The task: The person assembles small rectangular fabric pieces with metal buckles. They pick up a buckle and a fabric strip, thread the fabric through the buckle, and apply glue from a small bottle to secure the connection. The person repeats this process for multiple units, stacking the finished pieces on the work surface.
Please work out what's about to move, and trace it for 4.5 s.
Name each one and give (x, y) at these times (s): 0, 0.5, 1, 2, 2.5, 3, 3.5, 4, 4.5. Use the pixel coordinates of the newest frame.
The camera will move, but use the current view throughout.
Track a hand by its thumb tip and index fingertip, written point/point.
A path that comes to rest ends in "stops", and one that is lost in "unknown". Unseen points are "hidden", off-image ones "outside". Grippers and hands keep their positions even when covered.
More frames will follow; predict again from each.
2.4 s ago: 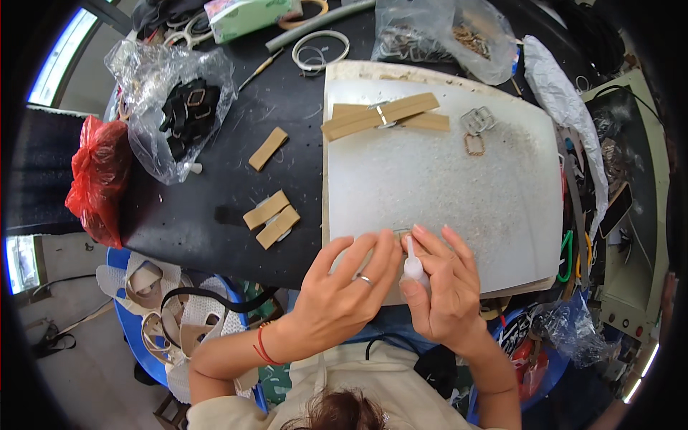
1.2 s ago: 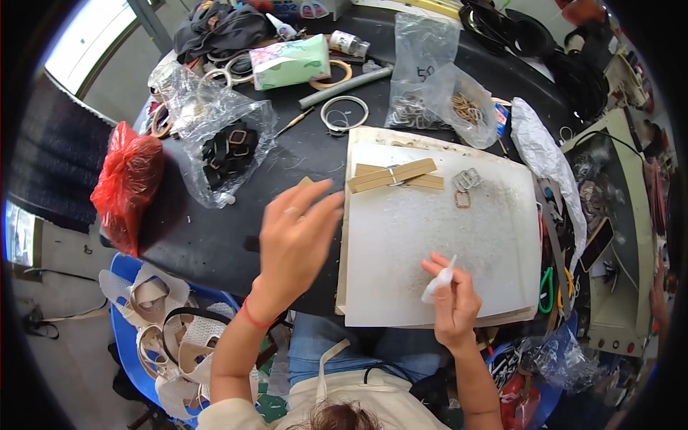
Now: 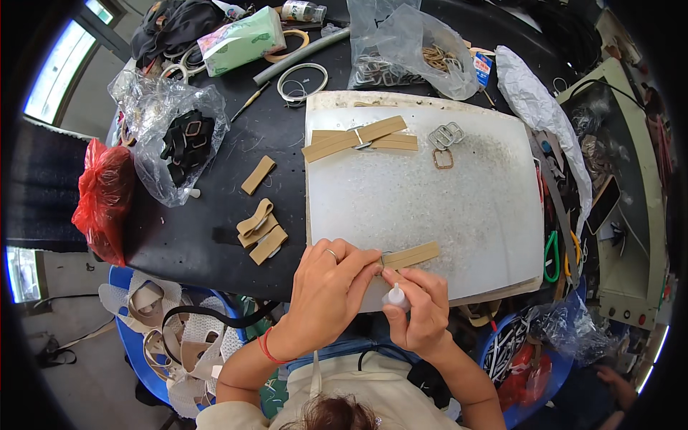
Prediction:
small white glue bottle: (396, 297) (394, 298) (396, 290) (405, 286) (410, 288) (402, 286) (446, 287) (409, 289) (396, 288)
left hand: (371, 270)/(376, 253) (368, 269)/(376, 254) (352, 296)/(341, 277) (363, 281)/(372, 268) (361, 280)/(359, 265) (359, 278)/(358, 265) (359, 278)/(360, 265) (362, 281)/(374, 266) (360, 298)/(370, 278)
right hand: (381, 302)/(395, 279) (376, 304)/(392, 280) (381, 297)/(395, 278) (392, 293)/(404, 272) (397, 298)/(414, 273) (395, 300)/(410, 276) (424, 289)/(446, 267) (393, 297)/(405, 269) (384, 299)/(391, 270)

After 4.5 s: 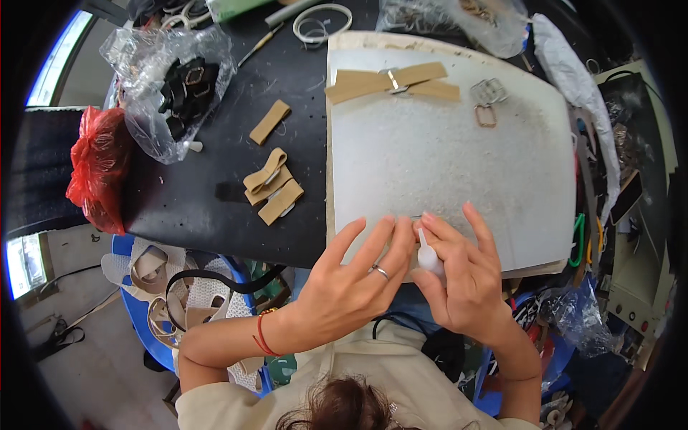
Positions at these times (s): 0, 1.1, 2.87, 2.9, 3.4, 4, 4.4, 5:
small white glue bottle: (428, 257) (457, 233) (434, 261) (435, 260) (465, 265) (431, 266) (485, 255) (486, 261)
tan strap with silver buckle: (415, 226) hidden (273, 193) stops
tan strap with silver buckle: (390, 80) (393, 78) (420, 229) (421, 229) (414, 233) stops
left hand: (385, 265)/(397, 244) (385, 97)/(394, 78) (394, 275)/(402, 244) (397, 271)/(408, 241) (388, 248)/(396, 232) unknown
right hand: (413, 269)/(424, 236) (447, 241)/(454, 216) (414, 270)/(432, 242) (417, 269)/(434, 241) (443, 277)/(466, 250) (419, 280)/(438, 253) (473, 260)/(485, 241) (479, 266)/(490, 244)

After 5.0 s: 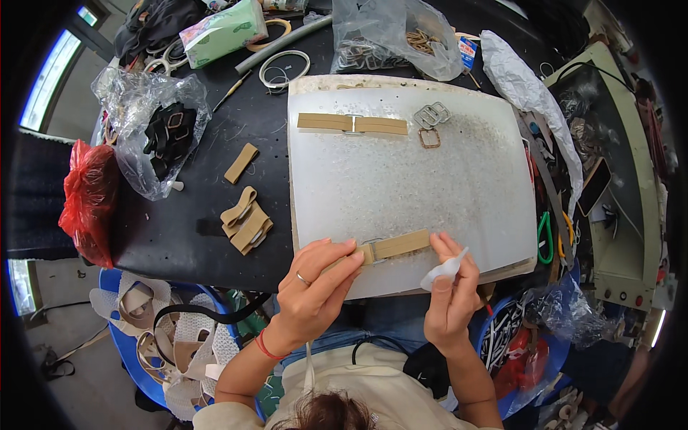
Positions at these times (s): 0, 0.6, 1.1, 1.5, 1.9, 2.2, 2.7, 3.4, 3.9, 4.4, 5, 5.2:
small white glue bottle: (445, 270) (409, 272) (386, 271) (392, 262) (430, 242) (411, 227) (453, 250) (380, 267) (442, 268) (429, 272) (461, 256) (458, 260)
tan strap with silver buckle: (371, 252) (375, 249) (377, 246) (373, 247) (237, 218) hidden hidden hidden (246, 215) stops
tan strap with silver buckle: (354, 125) (354, 125) (354, 125) (354, 125) (354, 125) (367, 125) (398, 240) (403, 252) (372, 248) (380, 250) stops
left hand: (357, 269)/(361, 253) (356, 270)/(365, 252) (362, 287)/(365, 259) (357, 268)/(367, 246) (240, 236)/(236, 222) (342, 142)/(359, 124) (371, 263)/(384, 240) (373, 283)/(377, 259) (357, 261)/(361, 245) (362, 264)/(366, 250) unknown
right hand: (438, 275)/(448, 254) (403, 282)/(405, 252) (378, 283)/(385, 253) (392, 268)/(398, 247) (426, 246)/(426, 226) (401, 241)/(415, 219) (441, 254)/(448, 242) (377, 277)/(392, 253) (420, 276)/(439, 250) (414, 282)/(433, 258) (442, 262)/(457, 241) (439, 268)/(452, 242)

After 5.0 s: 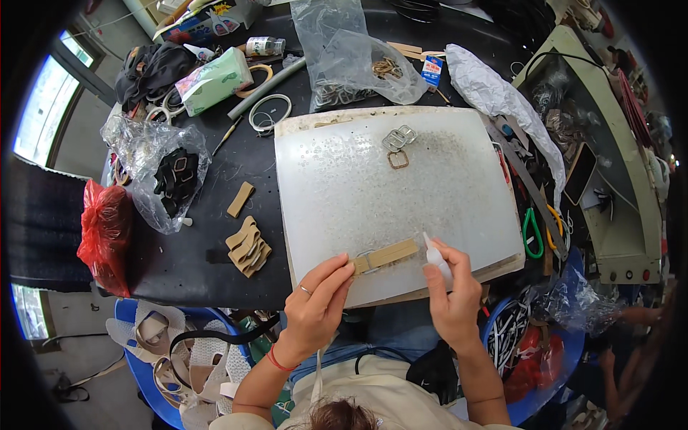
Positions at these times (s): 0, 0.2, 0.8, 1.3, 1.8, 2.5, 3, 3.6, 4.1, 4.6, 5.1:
small white glue bottle: (436, 260) (431, 264) (424, 276) (395, 274) (375, 278) (419, 238) (451, 195) (450, 200) stops
tan strap with silver buckle: (361, 264) (360, 264) (361, 263) (368, 258) (364, 263) (315, 249) (243, 238) stops
short tan fabric strip: (241, 199) (241, 199) (241, 199) (241, 199) (241, 199) (241, 199) (241, 199) (228, 193) (406, 236) (402, 239) (360, 240)
square gold buckle: hidden hidden hidden hidden hidden hidden hidden hidden (394, 138) (365, 202) (353, 232)
right hand: (421, 268)/(434, 248) (416, 273)/(427, 249) (414, 283)/(423, 257) (396, 280)/(393, 255) (374, 289)/(381, 268) (415, 243)/(418, 230) (452, 201)/(457, 190) (450, 228)/(470, 207) (416, 246)/(411, 228) (402, 249)/(402, 233) (371, 254)/(369, 241)

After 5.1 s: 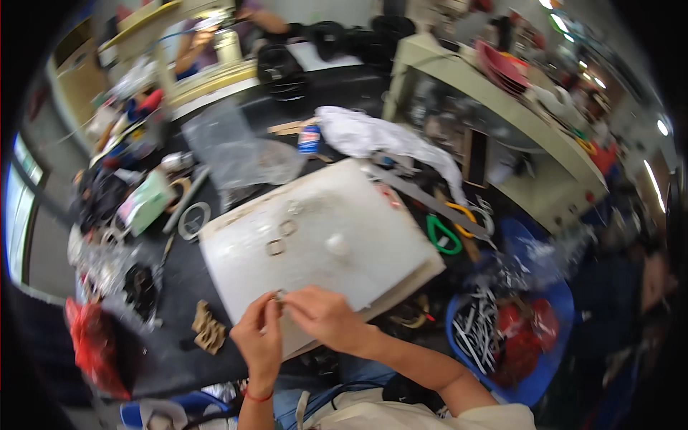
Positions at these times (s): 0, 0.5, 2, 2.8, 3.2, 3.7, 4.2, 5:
short tan fabric strip: (284, 300) (281, 316) (332, 324) (333, 324) (336, 330) (337, 343) (334, 338) (320, 346)
square gold buckle: (279, 296) (273, 311) (329, 321) (332, 323) (334, 329) (338, 343) (335, 338) (321, 346)
left hand: (274, 302)/(273, 293) (268, 317)/(269, 304) (328, 333)/(320, 317) (330, 335)/(324, 312) (337, 342)/(330, 316) (333, 349)/(341, 328) (338, 347)/(335, 324) (321, 351)/(325, 339)
right hand: (295, 307)/(289, 298) (420, 254)/(426, 242) (340, 326)/(335, 317) (339, 312)/(337, 318) (337, 316)/(338, 321) (346, 319)/(339, 333) (342, 321)/(346, 330) (337, 328)/(336, 336)

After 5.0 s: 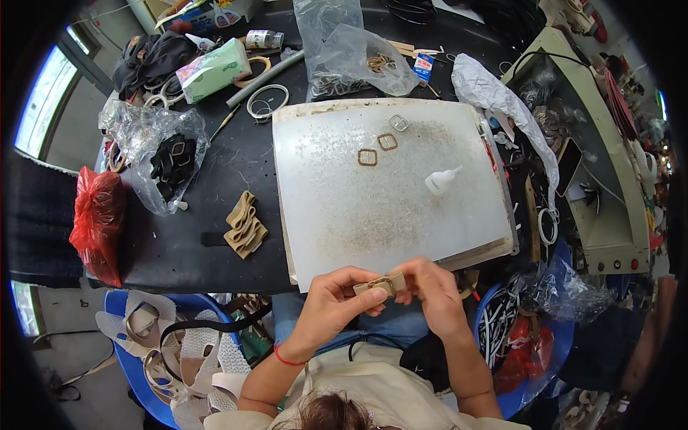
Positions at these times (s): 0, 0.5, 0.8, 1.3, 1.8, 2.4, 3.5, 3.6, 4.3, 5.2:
short tan fabric strip: (380, 286) (383, 299) (379, 292) (362, 260) (362, 251) hidden hidden hidden hidden hidden
square gold buckle: (382, 287) (385, 298) (381, 292) (362, 260) (363, 251) hidden hidden hidden hidden hidden
left hand: (379, 292)/(384, 279) (369, 302)/(381, 282) (370, 302)/(377, 281) (333, 267)/(336, 248) (322, 260)/(328, 244) (262, 242)/(240, 206) (251, 180)/(252, 147) (240, 178)/(239, 147) (248, 227)/(246, 206) (253, 210)/(248, 198)
right hand: (404, 272)/(398, 280) (401, 279)/(395, 292) (394, 279)/(395, 290) (382, 257)/(379, 245) (405, 242)/(401, 232) (404, 244)/(400, 236) (348, 158)/(365, 151) (352, 159)/(368, 157) (334, 186)/(339, 171) (337, 192)/(339, 181)

